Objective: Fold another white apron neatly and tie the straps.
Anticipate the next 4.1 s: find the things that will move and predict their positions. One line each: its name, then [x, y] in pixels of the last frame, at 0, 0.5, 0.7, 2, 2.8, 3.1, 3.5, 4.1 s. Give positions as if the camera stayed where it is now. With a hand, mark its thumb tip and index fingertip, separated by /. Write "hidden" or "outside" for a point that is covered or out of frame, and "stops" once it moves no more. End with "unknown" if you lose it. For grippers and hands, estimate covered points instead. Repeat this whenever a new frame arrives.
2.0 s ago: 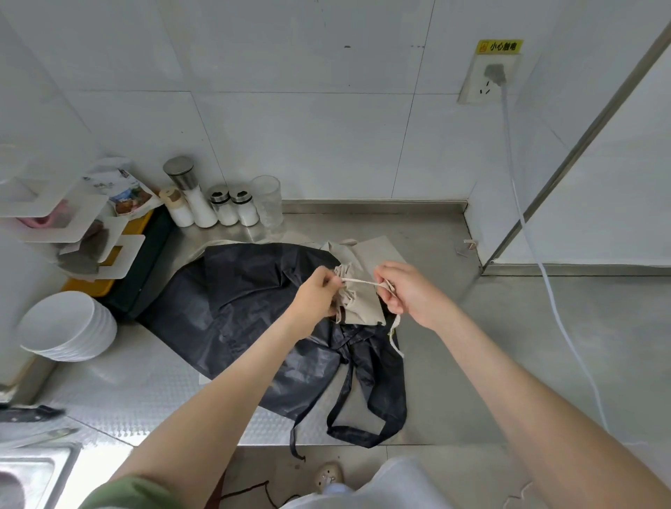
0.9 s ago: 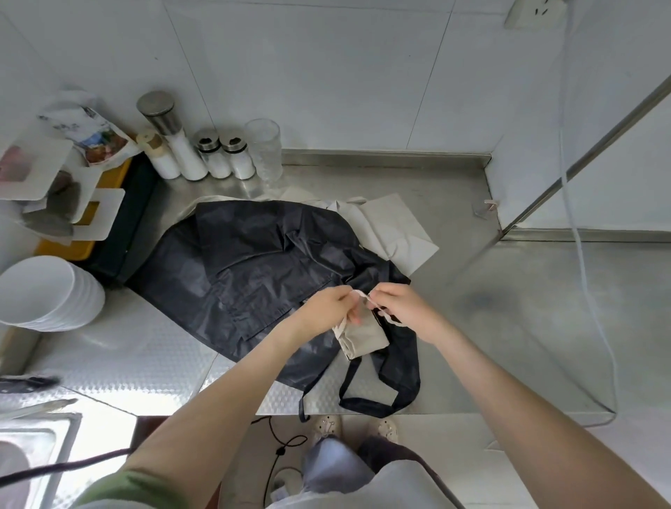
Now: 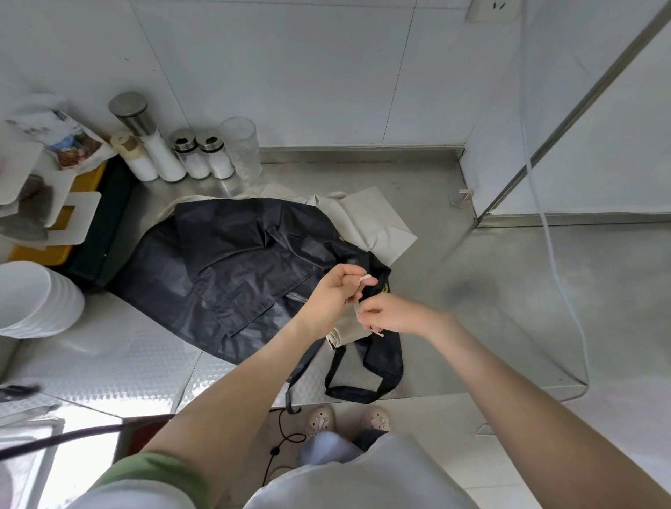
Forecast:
left hand: [354, 282]/[365, 277] [368, 301]/[369, 302] [362, 290]/[363, 302] [348, 312]/[349, 314] [345, 328]/[340, 333] [330, 321]/[320, 325] [315, 319]/[308, 323] [319, 323]/[308, 318]
right hand: [359, 317]/[368, 329] [363, 288]/[367, 297] [363, 304]/[362, 297] [353, 308]/[359, 314] [367, 282]/[364, 290] [387, 273]/[382, 280] [360, 319]/[365, 323] [376, 304]/[385, 286]

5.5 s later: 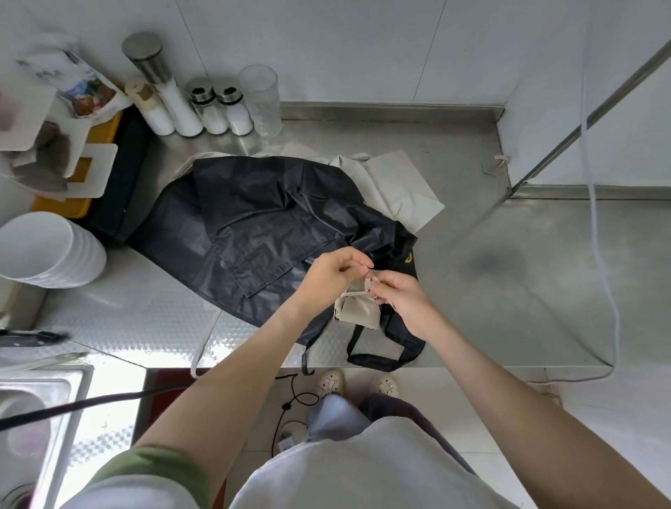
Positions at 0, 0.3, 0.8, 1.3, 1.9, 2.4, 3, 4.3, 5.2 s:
folded white apron with black print: [359, 304] [362, 305] [363, 306] [365, 303] [361, 304] [357, 305] [357, 309] [362, 301] [361, 281]
left hand: [364, 268]/[372, 267] [359, 275]/[361, 277] [372, 289]/[366, 294] [355, 284]/[363, 294] [350, 285]/[358, 287] [359, 285]/[367, 293] [366, 299]/[370, 303] [359, 293]/[351, 302] [348, 308]/[350, 274]
right hand: [369, 285]/[362, 284] [371, 280]/[366, 287] [373, 281]/[370, 287] [392, 269]/[383, 284] [373, 292]/[370, 276] [370, 295]/[369, 283] [376, 292]/[372, 284] [393, 286]/[389, 291] [379, 262]/[372, 264]

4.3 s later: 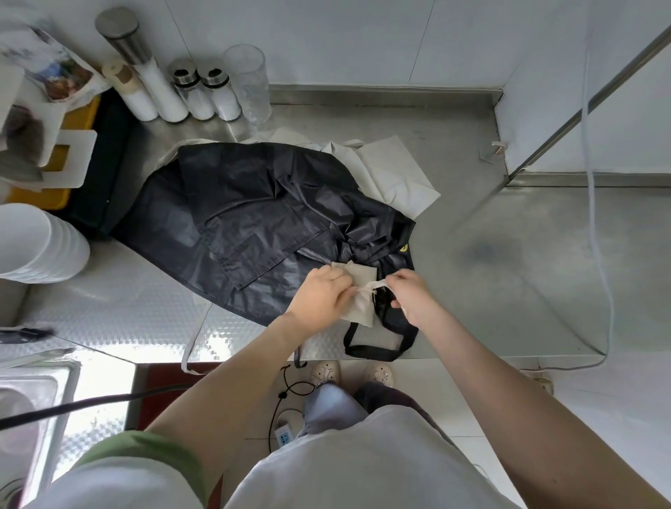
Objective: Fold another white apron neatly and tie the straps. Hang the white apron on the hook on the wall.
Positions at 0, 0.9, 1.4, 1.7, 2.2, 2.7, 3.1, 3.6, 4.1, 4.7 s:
folded white apron with black print: [355, 293] [354, 272] [359, 237] [382, 225] [488, 219] outside outside hidden outside outside
left hand: [352, 286]/[344, 294] [341, 300]/[343, 265] [353, 231]/[354, 227] [381, 213]/[394, 216] [488, 236]/[509, 219] outside unknown
right hand: [387, 278]/[383, 282] [372, 253]/[365, 255] [370, 228]/[369, 233] [389, 228]/[378, 224] [509, 209]/[513, 229] outside unknown

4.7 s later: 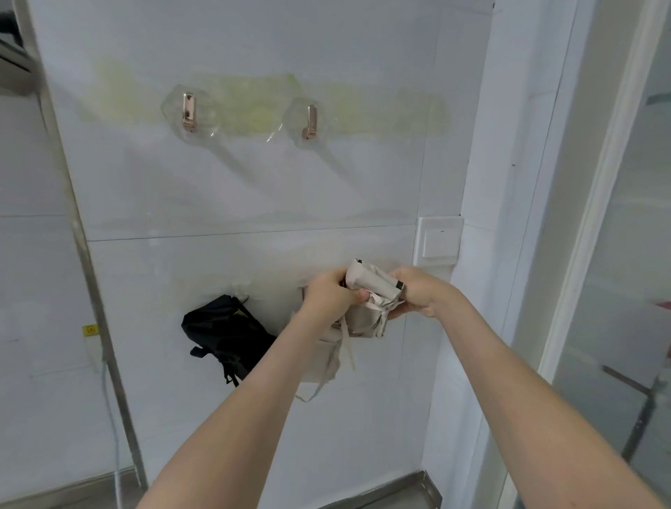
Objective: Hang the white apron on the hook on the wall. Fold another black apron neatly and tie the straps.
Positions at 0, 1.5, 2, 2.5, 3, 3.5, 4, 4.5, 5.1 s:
left hand: [366, 293]/[365, 281] outside outside outside outside outside outside outside unknown
right hand: [379, 298]/[373, 302] outside outside outside outside outside outside outside outside

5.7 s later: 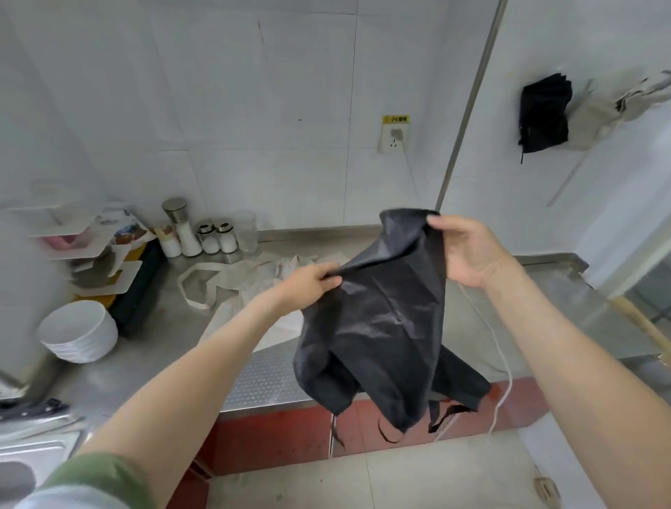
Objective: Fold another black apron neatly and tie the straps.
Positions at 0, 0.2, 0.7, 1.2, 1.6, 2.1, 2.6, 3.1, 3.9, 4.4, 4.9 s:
black apron with gold cutlery print: [383, 325] [367, 334] [336, 391] [374, 379] [404, 383] [381, 378] [347, 368] [370, 377] [400, 356] [371, 364] [349, 352]
left hand: [338, 278]/[346, 277] [328, 268]/[338, 277] [307, 298]/[289, 308] [334, 269]/[321, 278] [331, 311]/[329, 317] [351, 289]/[352, 291] [289, 301]/[269, 312] [291, 274]/[309, 263] [329, 288]/[325, 295] [374, 270]/[383, 228] [277, 248]/[270, 249]
right hand: [415, 218]/[397, 220] [398, 229]/[381, 269] [323, 298]/[305, 290] [366, 278]/[353, 249] [420, 275]/[415, 267] [411, 272]/[397, 263] [389, 252]/[389, 263] [387, 321]/[378, 262] [468, 264]/[466, 262] [369, 258]/[373, 240] [419, 303]/[415, 312]

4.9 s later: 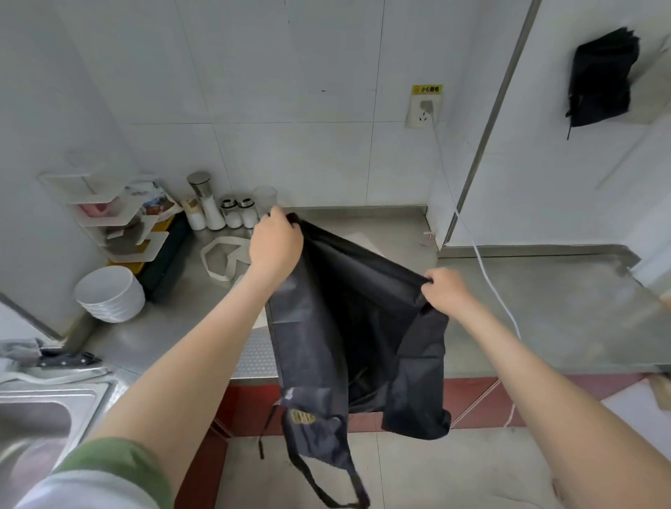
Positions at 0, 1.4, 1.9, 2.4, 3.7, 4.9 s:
black apron with gold cutlery print: [354, 331] [368, 338] [347, 331] [355, 358] [357, 338] [379, 315]
left hand: [286, 221]/[280, 222] [360, 292]/[346, 256] [290, 258]/[290, 259] [374, 277]/[400, 226] [257, 245]/[257, 252] [370, 242]/[354, 215]
right hand: [434, 287]/[429, 296] [390, 239]/[391, 241] [402, 250]/[404, 228] [372, 250]/[367, 240] [460, 292]/[454, 296] [399, 202]/[386, 199]

